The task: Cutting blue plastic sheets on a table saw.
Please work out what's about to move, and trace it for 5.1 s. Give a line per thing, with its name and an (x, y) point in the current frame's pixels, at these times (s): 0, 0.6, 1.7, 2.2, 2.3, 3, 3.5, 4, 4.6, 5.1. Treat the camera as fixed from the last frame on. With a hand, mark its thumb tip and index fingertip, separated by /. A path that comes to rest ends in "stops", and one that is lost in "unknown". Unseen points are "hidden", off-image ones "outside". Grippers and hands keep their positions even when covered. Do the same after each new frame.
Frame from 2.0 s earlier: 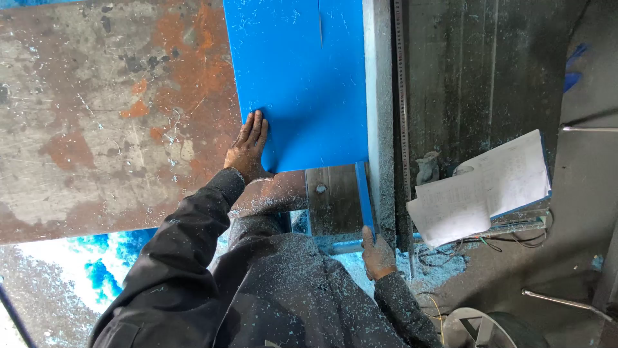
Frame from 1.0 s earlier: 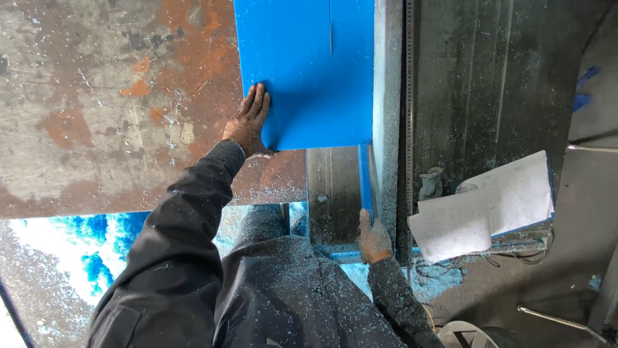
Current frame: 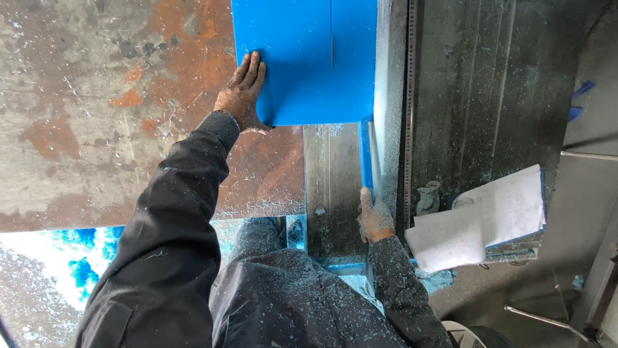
blue plastic sheet: (307, 60) (307, 36) (269, 58) (239, 151) (232, 152) (213, 193) (270, 214) (327, 210) stops
blue plastic push stick: (366, 161) (368, 134) (397, 65) (301, 186) (291, 188) (290, 251) (348, 257) (366, 283) (357, 286) (355, 315)
left hand: (267, 135)/(260, 64) (270, 107)/(261, 34) (246, 143)/(235, 88) (270, 254)/(260, 229) (251, 241)/(237, 234) (201, 244)/(202, 248) (240, 253)/(232, 254) (301, 242)/(288, 241) (297, 249)/(290, 242) (297, 228)/(289, 214)
right hand: (364, 189)/(361, 209) (366, 162)/(366, 186) (396, 106)/(386, 133) (313, 215)/(328, 202) (308, 218)/(322, 203) (299, 286)/(306, 272) (341, 297)/(345, 288) (355, 321)/(362, 316) (348, 324)/(356, 321) outside

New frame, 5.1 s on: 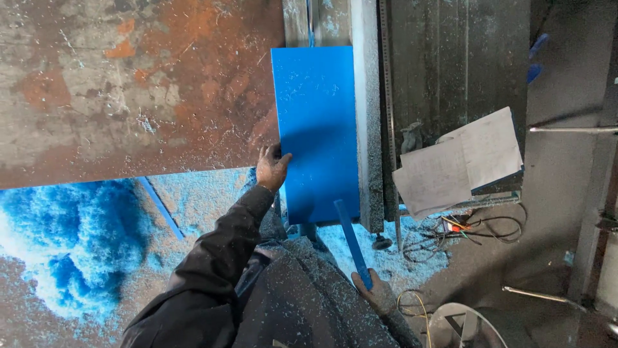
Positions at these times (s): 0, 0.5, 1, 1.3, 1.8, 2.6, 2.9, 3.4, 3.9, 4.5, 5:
blue plastic sheet: (316, 133) (318, 121) (317, 127) (321, 123) (315, 125) (315, 123) (315, 121) (318, 111) (321, 90) (318, 77) (318, 68)
blue plastic push stick: (353, 246) (353, 248) (346, 249) (350, 248) (346, 248) (343, 246) (343, 244) (344, 237) (346, 220) (343, 201) (342, 189)
left hand: (290, 153)/(281, 143) (296, 156)/(278, 131) (296, 160)/(278, 134) (297, 158)/(280, 133) (291, 163)/(278, 136) (288, 163)/(279, 137) (288, 161)/(280, 135) (289, 153)/(279, 128) (290, 132)/(283, 106) (287, 111)/(277, 85) (300, 161)/(283, 121)
right hand: (355, 275)/(363, 281) (365, 279)/(366, 289) (354, 279)/(356, 290) (355, 286)/(356, 297) (355, 296)/(356, 308) (348, 275)/(349, 287) (348, 273)/(348, 287) (349, 267)/(351, 283) (350, 248)/(351, 264) (346, 230)/(345, 247) (345, 216)/(343, 237)

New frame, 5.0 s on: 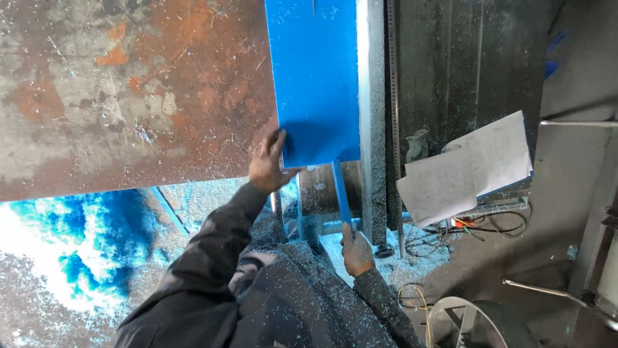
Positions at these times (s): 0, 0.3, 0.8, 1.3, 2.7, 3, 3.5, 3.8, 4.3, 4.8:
blue plastic sheet: (316, 77) (311, 71) (311, 60) (310, 38) outside outside outside outside (207, 12) (201, 74)
blue plastic push stick: (342, 197) (339, 189) (350, 179) (349, 157) (343, 74) (340, 56) (337, 12) outside (366, 105) (312, 156)
left hand: (299, 171)/(281, 130) (292, 162)/(282, 126) (289, 149)/(282, 114) (288, 131)/(280, 91) (280, 50)/outside (276, 31)/outside (272, 3)/outside outside (239, 129)/(215, 99) (263, 132)/(202, 114)
right hand: (346, 226)/(344, 246) (343, 216)/(342, 238) (353, 207)/(351, 227) (350, 183)/(349, 207) (344, 103)/(344, 130) (341, 85)/(342, 115) (340, 33)/(342, 68) outside/(358, 36) (370, 132)/(361, 153) (306, 195)/(323, 194)

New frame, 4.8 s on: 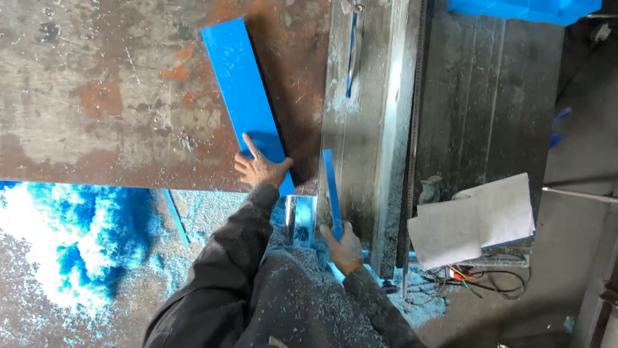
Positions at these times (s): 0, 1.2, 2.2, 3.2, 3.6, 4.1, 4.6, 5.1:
blue plastic sheet: (247, 106) hidden (365, 259) (373, 192) (364, 190) (362, 171) stops
blue plastic push stick: (333, 194) hidden (425, 326) (373, 316) (361, 328) (359, 292) stops
rusty metal sliding table: (154, 89) (186, 80) hidden hidden hidden hidden hidden hidden
left hand: (291, 166)/(240, 141) (228, 145)/(240, 135) (359, 263)/(350, 246) (363, 214)/(354, 185) (354, 207)/(346, 189) (355, 237)/(371, 194) (359, 230)/(375, 191) (357, 225)/(376, 189)

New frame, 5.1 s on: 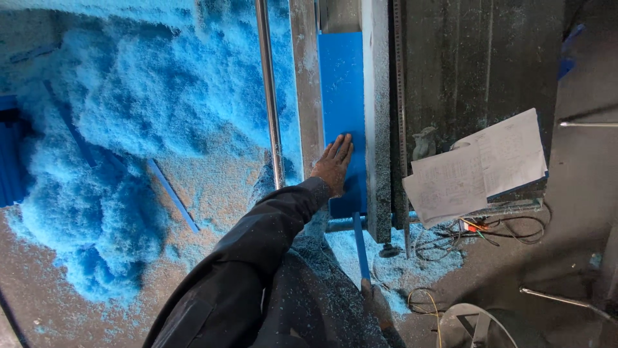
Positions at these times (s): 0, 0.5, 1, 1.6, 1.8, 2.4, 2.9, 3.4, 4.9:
blue plastic sheet: (343, 124) (342, 121) (346, 114) (348, 102) (348, 98) (344, 61) (332, 22) (327, 20) (319, 10)
blue plastic push stick: (361, 250) (360, 248) (361, 242) (361, 230) (363, 227) (355, 191) (337, 154) (347, 158) (354, 156)
rusty metal sliding table: hidden hidden hidden hidden hidden hidden hidden outside (78, 134)
left hand: (340, 187)/(353, 145) (343, 188)/(351, 142) (341, 189)/(323, 164) (345, 181)/(326, 155) (346, 179)/(326, 153) (337, 161)/(323, 144) (286, 90)/(280, 74) outside outside
right hand: (364, 281)/(366, 295) (364, 276)/(364, 291) (360, 268)/(360, 284) (361, 260)/(361, 275) (362, 258)/(361, 273) (355, 228)/(352, 246) (342, 198)/(336, 217) (350, 210)/(347, 232) (354, 207)/(353, 223)

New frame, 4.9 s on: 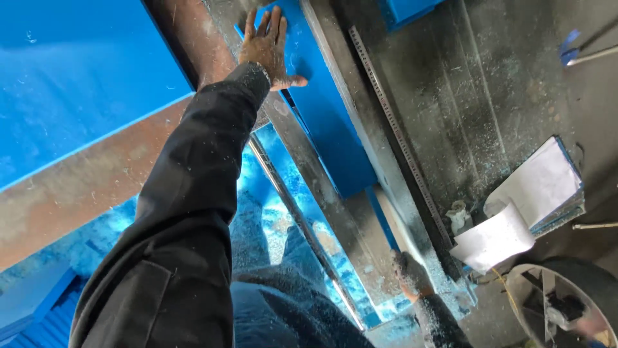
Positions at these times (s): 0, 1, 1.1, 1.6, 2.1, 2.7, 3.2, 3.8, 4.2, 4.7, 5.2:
blue plastic sheet: (314, 102) (313, 85) (305, 85) (323, 97) (323, 97) hidden hidden hidden hidden hidden hidden
blue plastic push stick: (384, 222) (377, 176) (372, 165) (301, 231) (257, 262) (213, 237) (190, 262) stops
rusty metal sliding table: (97, 174) (97, 174) (97, 174) (97, 174) (97, 174) (97, 174) (97, 174) (124, 327) (108, 320) (132, 333) outside
large blue plastic sheet: (72, 72) (72, 72) (72, 72) (72, 72) (72, 72) (72, 72) (143, 211) (129, 202) (124, 204) (161, 201) (158, 235)
thin blue plastic offcut: (280, 89) (260, 94) (257, 94) hidden hidden hidden hidden hidden hidden hidden hidden
right hand: (392, 254)/(395, 267) (392, 205)/(399, 223) (388, 193)/(397, 210) (326, 253)/(334, 261) (273, 264)/(277, 261) (238, 232)/(242, 228) (183, 201)/(186, 173) (117, 162)/(106, 101) (115, 164)/(103, 104) (118, 177)/(116, 119) (135, 206)/(130, 149)

